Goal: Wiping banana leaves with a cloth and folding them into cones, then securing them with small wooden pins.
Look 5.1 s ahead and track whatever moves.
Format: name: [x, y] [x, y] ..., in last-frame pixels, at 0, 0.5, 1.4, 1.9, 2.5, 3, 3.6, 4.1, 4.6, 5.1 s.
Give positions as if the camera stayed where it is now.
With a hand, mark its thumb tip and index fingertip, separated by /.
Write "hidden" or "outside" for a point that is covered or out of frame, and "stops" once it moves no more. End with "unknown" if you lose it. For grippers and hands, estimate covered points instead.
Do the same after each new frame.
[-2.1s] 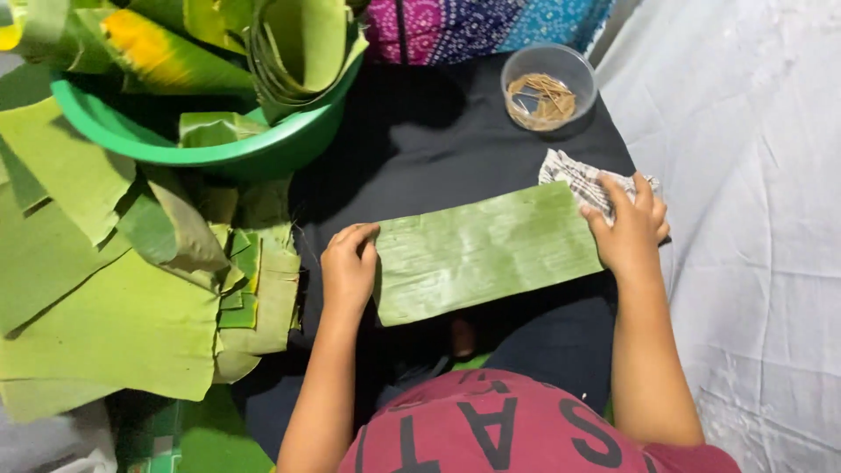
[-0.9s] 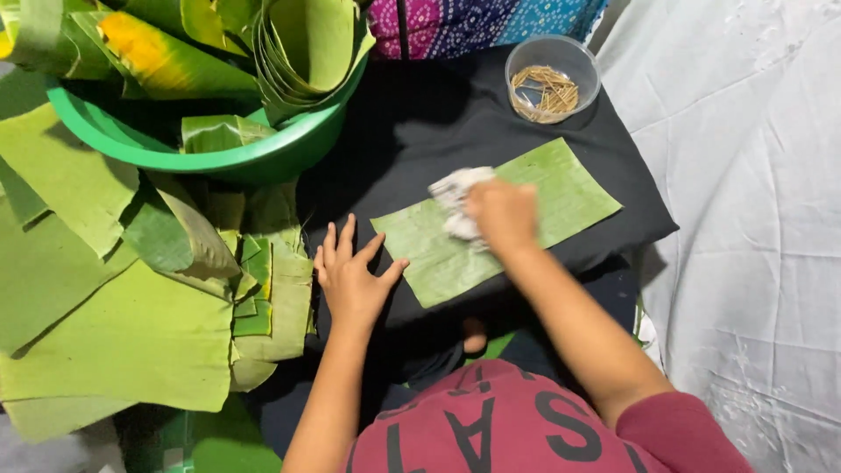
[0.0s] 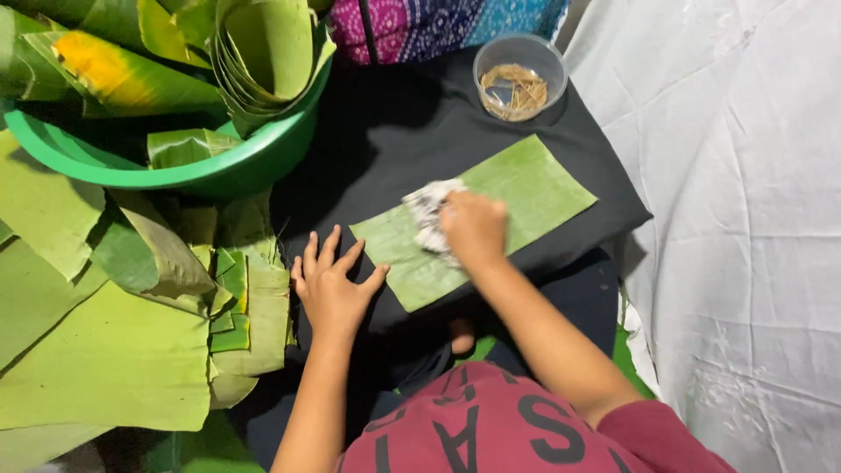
striped white cloth: [434, 213] [482, 180] [544, 166] [406, 252] [571, 167] [575, 171] [562, 163] [614, 138] [398, 215] [547, 151]
long rectangular banana leaf: [476, 221] [479, 223] [462, 235] [485, 218] [461, 251] [445, 265] [441, 231] [451, 228] [480, 215] [460, 226]
left hand: [386, 268]/[363, 243] [404, 286]/[383, 241] [407, 297]/[373, 237] [405, 297]/[373, 237] [413, 346]/[417, 298] [322, 292]/[337, 268] [341, 248]/[332, 220] [359, 246]/[351, 222] [384, 251]/[371, 232] [377, 249]/[364, 222]
right hand: [450, 209]/[449, 205] [443, 222]/[452, 198] [521, 190]/[517, 177] [422, 283]/[403, 259] [570, 231]/[541, 196] [587, 218]/[573, 212] [568, 192]/[568, 166] [604, 166]/[616, 143] [399, 233]/[395, 211] [534, 166]/[546, 151]

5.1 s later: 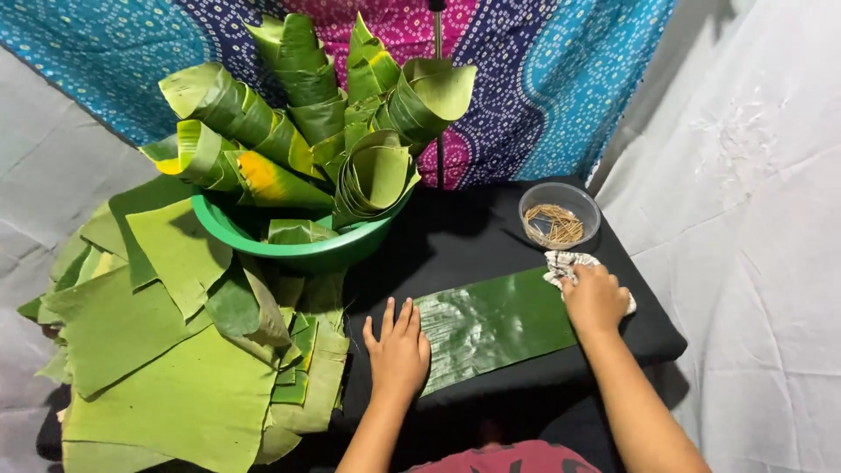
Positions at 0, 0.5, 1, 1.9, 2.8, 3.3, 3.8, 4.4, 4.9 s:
striped white cloth: [576, 271] [441, 316] [572, 277] [601, 276] [624, 298] stops
long rectangular banana leaf: [497, 325] [511, 321] [493, 325] [509, 323] [449, 306] [510, 325] [500, 290] [486, 324] [486, 333]
left hand: [422, 334]/[414, 308] [422, 336]/[417, 320] [417, 330]/[415, 304] [435, 341]/[414, 318] [411, 318]/[409, 320] [434, 376]/[417, 329] [454, 368]/[439, 321] [440, 367]/[443, 333] [443, 391]/[446, 327]
right hand: [564, 282]/[575, 271] [443, 346]/[432, 314] [568, 297]/[567, 280] [598, 295]/[600, 272] [555, 357]/[541, 330] [487, 388]/[468, 410] [461, 371]/[454, 344] [463, 367]/[461, 352] [491, 375]/[483, 372]

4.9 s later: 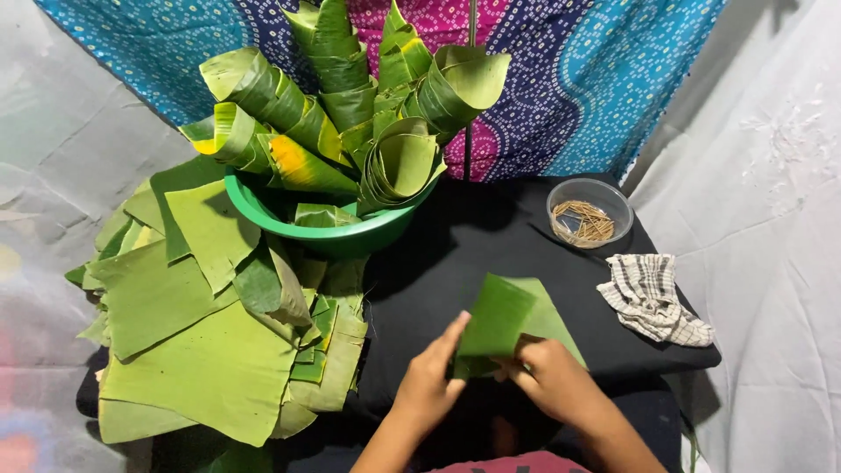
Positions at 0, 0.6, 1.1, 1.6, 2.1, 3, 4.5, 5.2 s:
long rectangular banana leaf: [506, 326] [498, 356] [505, 364] [512, 362] [517, 393] [523, 384] [493, 301] [548, 277]
left hand: [460, 382]/[465, 318] [458, 378]/[467, 323] [467, 391]/[466, 344] [452, 372]/[466, 349] [479, 420]/[499, 354] [486, 375]/[504, 368] [490, 364]/[469, 309] [524, 336]/[517, 280]
right hand: [508, 368]/[501, 366] [504, 367]/[493, 358] [504, 363]/[492, 357] [517, 355]/[497, 361] [530, 416]/[517, 402] [550, 376]/[537, 352] [551, 266]/[541, 236] [568, 297]/[572, 285]

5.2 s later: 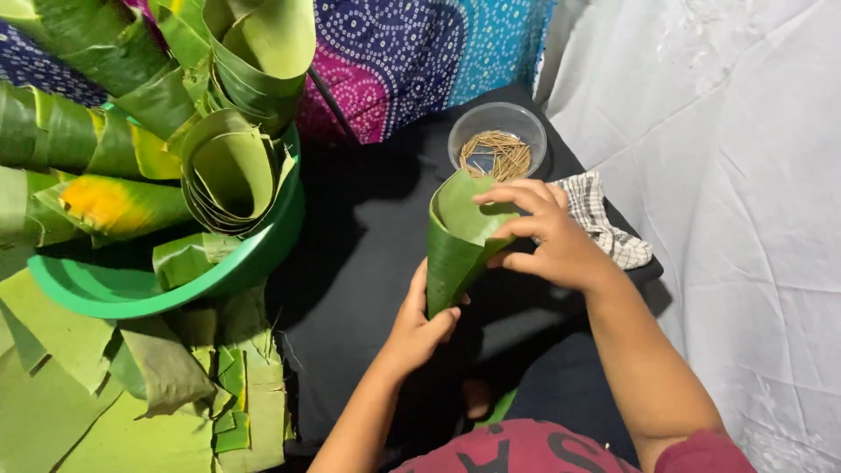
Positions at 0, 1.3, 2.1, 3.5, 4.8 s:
long rectangular banana leaf: [463, 243] [452, 245] [467, 218] [430, 246] [403, 276]
small wooden pin: hidden hidden hidden [476, 130] [426, 280]
left hand: [454, 314]/[434, 251] [440, 304]/[410, 259] [472, 286]/[423, 221] [439, 255]/[432, 241] [420, 286]/[409, 268]
right hand: [487, 265]/[488, 249] [473, 198]/[477, 189] [490, 237]/[481, 239] [478, 136]/[481, 137] [431, 290]/[428, 278]

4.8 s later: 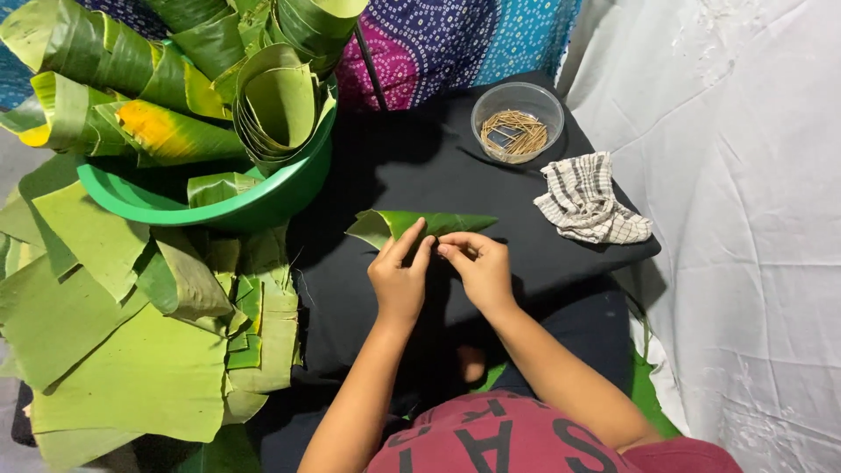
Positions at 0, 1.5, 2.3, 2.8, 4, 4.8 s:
long rectangular banana leaf: [418, 227] [298, 78] [259, 82] stops
left hand: [433, 240]/[425, 219] [290, 147]/[236, 102] [219, 217]/[194, 185] [118, 397]/[61, 408] [70, 427]/[72, 431] [142, 326]/[106, 301]
right hand: [441, 250]/[439, 239] [322, 153]/[386, 94] [265, 220]/[247, 172] [224, 417]/[172, 373] [230, 320]/[190, 329] [233, 305]/[207, 301]

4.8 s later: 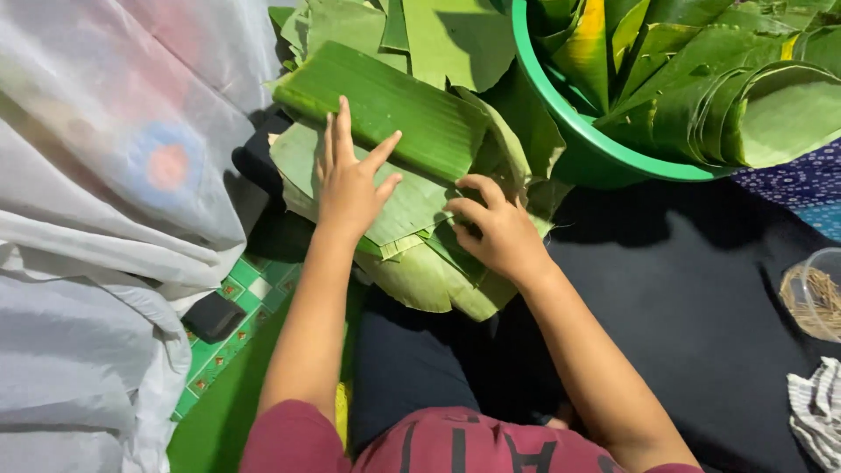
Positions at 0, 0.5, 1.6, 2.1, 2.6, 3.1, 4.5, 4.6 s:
glossy dark green banana leaf piece: [381, 112] [411, 127] [411, 127] [411, 127] [411, 127] [411, 127] [624, 354] [637, 346]
large split banana leaf: [449, 243] [453, 230] [475, 247] [481, 276] [520, 331] [287, 70] [366, 121] [373, 113]
pale green banana leaf piece: [374, 200] [349, 178] [330, 172] [364, 192] stops
left hand: [396, 177]/[400, 139] [420, 240]/[415, 150] [421, 228]/[416, 154] [448, 318]/[454, 255] [352, 243]/[362, 226] outside [389, 5]/outside [407, 2]/outside
right hand: [460, 227]/[455, 209] [454, 257]/[461, 243] [513, 301]/[514, 308] [568, 364]/[572, 368] [758, 409]/[794, 382] [476, 107]/[473, 100] [709, 404]/[730, 389] [734, 405]/[782, 392]

